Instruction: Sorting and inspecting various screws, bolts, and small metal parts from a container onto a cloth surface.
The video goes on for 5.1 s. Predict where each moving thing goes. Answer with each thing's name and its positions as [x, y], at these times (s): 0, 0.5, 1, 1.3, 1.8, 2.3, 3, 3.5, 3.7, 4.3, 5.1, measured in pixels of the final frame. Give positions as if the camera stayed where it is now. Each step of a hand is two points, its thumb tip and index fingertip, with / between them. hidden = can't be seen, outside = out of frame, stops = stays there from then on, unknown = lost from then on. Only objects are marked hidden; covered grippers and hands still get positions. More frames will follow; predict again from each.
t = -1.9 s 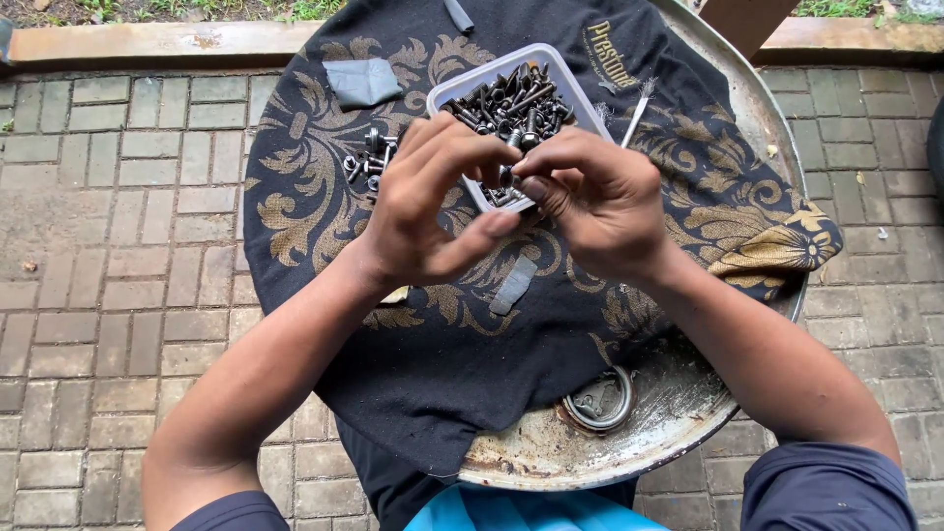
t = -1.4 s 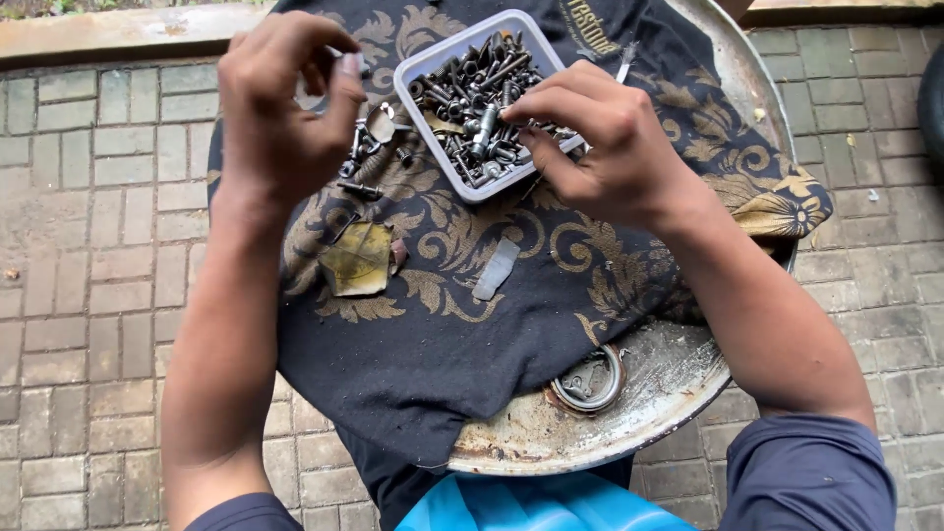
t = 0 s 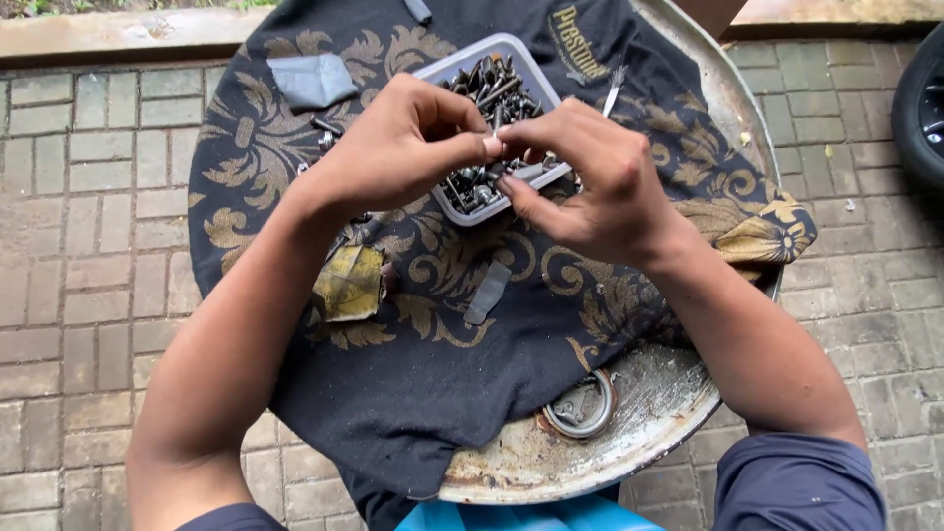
short flat-headed steel bolt: [497, 153] [497, 158] [512, 169] [527, 154] [520, 150] [521, 147] hidden hidden hidden hidden hidden
narrow gray sandpaper strip: [487, 292] [487, 292] [487, 292] [487, 292] [487, 292] [487, 292] [487, 292] [487, 292] [487, 292] [477, 306] [477, 312]
left hand: [507, 147]/[488, 177] [500, 134]/[476, 176] [508, 148]/[487, 198] [497, 120]/[506, 163] [516, 143]/[496, 157] [514, 140]/[487, 147] [473, 145]/[469, 158] [434, 252]/[414, 279] [442, 259]/[426, 285] [468, 298]/[426, 279] [470, 316]/[435, 282]
right hand: [502, 173]/[502, 140] [501, 168]/[506, 143] [511, 176]/[514, 146] [520, 165]/[535, 136] [511, 160]/[524, 135] [517, 160]/[527, 131] [507, 269]/[490, 256] [487, 312]/[499, 299] [497, 296]/[498, 278] [498, 300]/[498, 290] [503, 302]/[500, 293]

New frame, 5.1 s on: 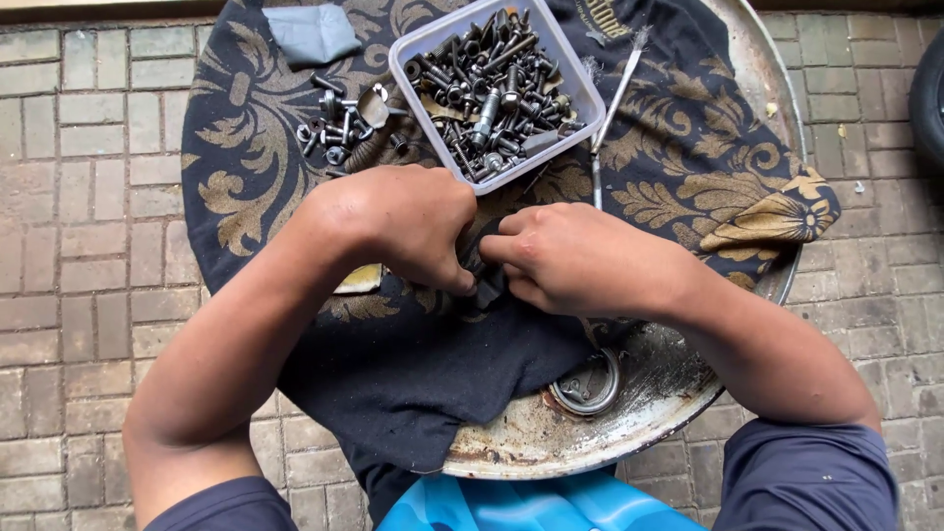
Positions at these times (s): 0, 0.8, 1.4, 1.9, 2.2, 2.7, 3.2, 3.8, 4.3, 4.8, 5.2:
narrow gray sandpaper strip: [488, 285] [507, 256] [520, 223] [502, 245] [502, 211] [502, 232] [502, 230] [498, 224] stops
left hand: [481, 288]/[444, 252] [495, 272]/[444, 261] [504, 227]/[506, 227] [491, 237]/[499, 244] [474, 201]/[491, 215] [467, 196]/[469, 187] [478, 193]/[459, 182] [498, 176]/[468, 173] [476, 203]/[457, 211] [476, 178]/[452, 194] [466, 215]/[429, 240]
right hand: [514, 275]/[511, 266] [535, 250]/[528, 249] [545, 249]/[549, 257] [518, 258]/[519, 246] [506, 229]/[504, 235] [502, 213]/[513, 231] [501, 204]/[525, 229] [555, 286]/[567, 270] [537, 247]/[529, 254] [530, 230]/[522, 231] [510, 238]/[518, 246]

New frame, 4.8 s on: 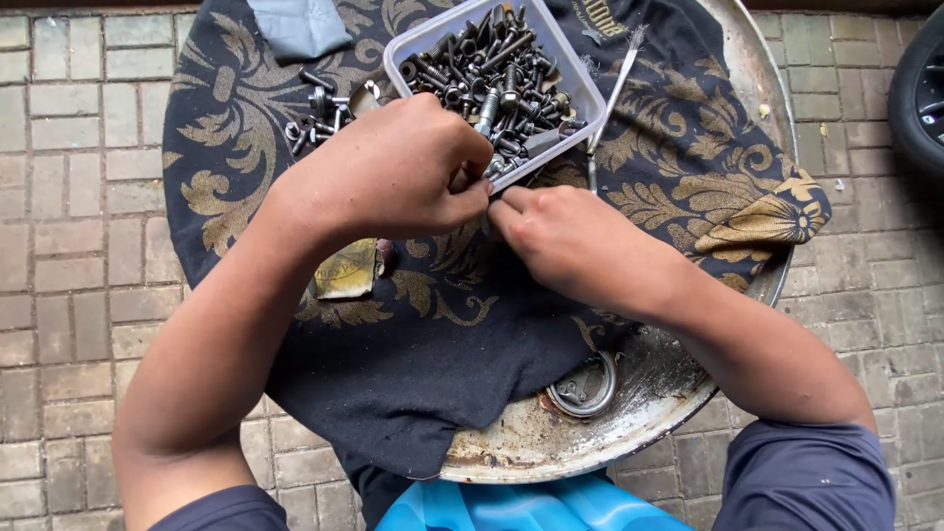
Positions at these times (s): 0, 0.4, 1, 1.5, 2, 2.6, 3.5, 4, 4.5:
narrow gray sandpaper strip: [494, 224] [491, 222] [492, 227] [487, 229] [486, 231] [487, 235] [498, 237] [510, 239] [499, 243]
left hand: [473, 181]/[448, 197] [463, 218]/[425, 245] [465, 228]/[434, 236] [468, 227]/[430, 239] [467, 230]/[429, 239] [466, 227]/[428, 237] [477, 228]/[424, 212] [493, 241]/[430, 226] [496, 238]/[427, 232]
right hand: [526, 232]/[518, 234] [507, 241]/[514, 248] [507, 255]/[514, 257] [496, 227]/[510, 220] [494, 229]/[515, 229] [506, 244]/[517, 244] [519, 218]/[521, 227] [515, 220]/[520, 219] [500, 229]/[511, 219]

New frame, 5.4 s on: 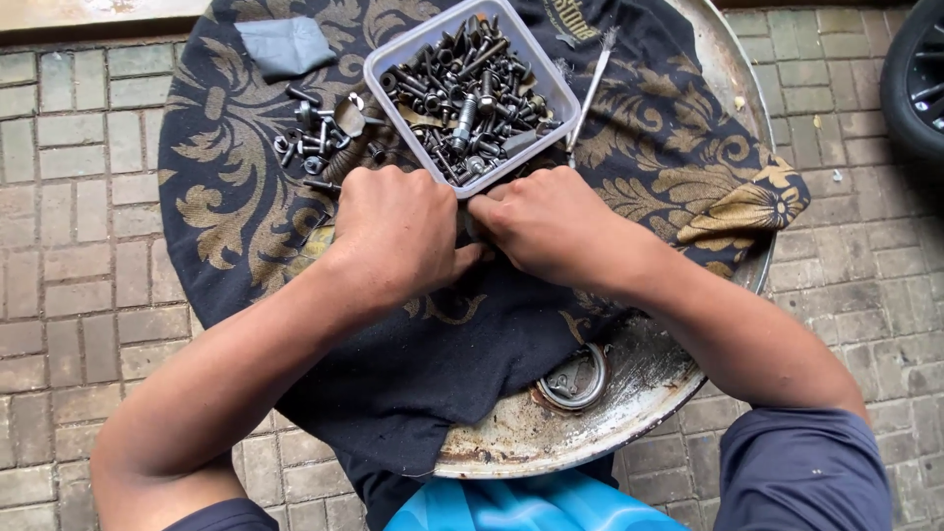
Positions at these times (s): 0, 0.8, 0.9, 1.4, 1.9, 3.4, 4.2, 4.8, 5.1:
left hand: [479, 246]/[414, 229] [467, 252]/[400, 223] [467, 247]/[401, 228] [457, 246]/[406, 227] [455, 244]/[408, 225] [439, 231]/[410, 224] stops

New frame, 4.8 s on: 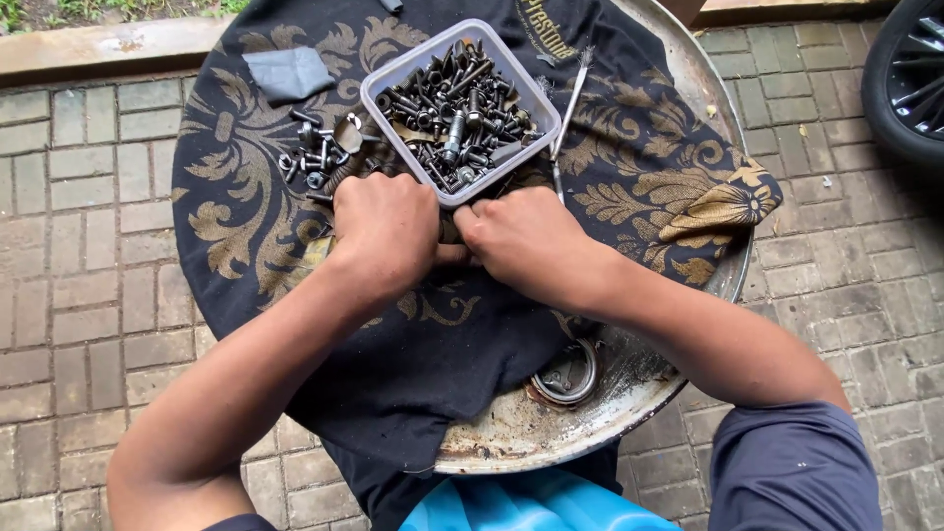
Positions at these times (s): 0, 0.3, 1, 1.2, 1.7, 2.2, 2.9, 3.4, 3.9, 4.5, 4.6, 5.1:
left hand: [427, 235]/[411, 229] [428, 236]/[410, 228] [433, 240]/[412, 231] [429, 234]/[414, 230] [442, 250]/[411, 229] [440, 249]/[410, 228] [473, 261]/[404, 235] [475, 258]/[406, 230] [453, 257]/[409, 231] [468, 258]/[404, 229] stops
right hand: [472, 253]/[482, 231] [476, 253]/[483, 234] [473, 250]/[483, 233] [482, 244]/[494, 238] [469, 245]/[487, 230] [465, 234]/[482, 226] [474, 228]/[483, 227] [473, 248]/[483, 234] [481, 241]/[488, 241] [474, 234]/[482, 232] stops

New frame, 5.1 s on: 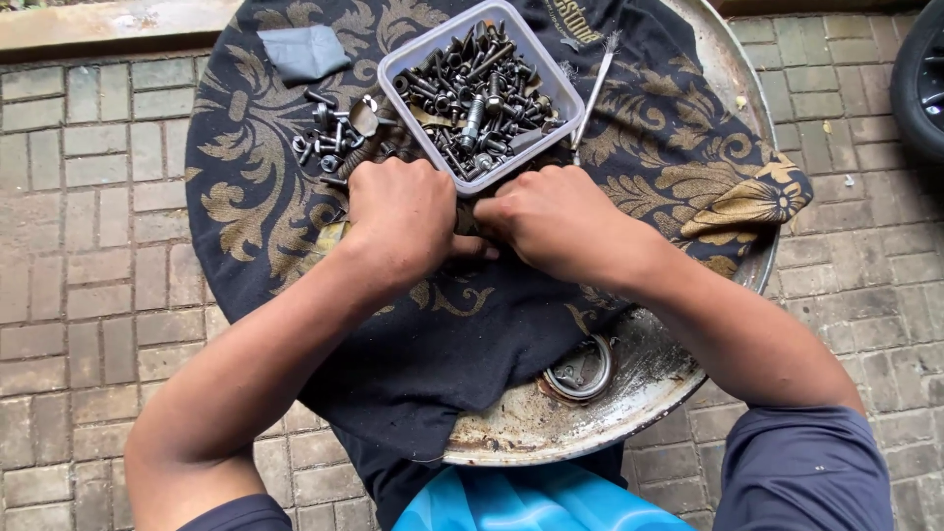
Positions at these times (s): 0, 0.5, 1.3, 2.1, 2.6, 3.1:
short flat-headed steel bolt: hidden hidden [512, 162] [496, 182] [493, 211] [469, 247]
left hand: [484, 248]/[420, 216] [491, 249]/[419, 221] [490, 168]/[490, 157] [491, 126]/[497, 64] [503, 133]/[504, 50] [428, 55]/[431, 13]
right hand: [493, 222]/[502, 233] [493, 217]/[496, 224] [529, 160]/[505, 145] [487, 181]/[472, 166] [480, 214]/[483, 213] [482, 239]/[460, 234]

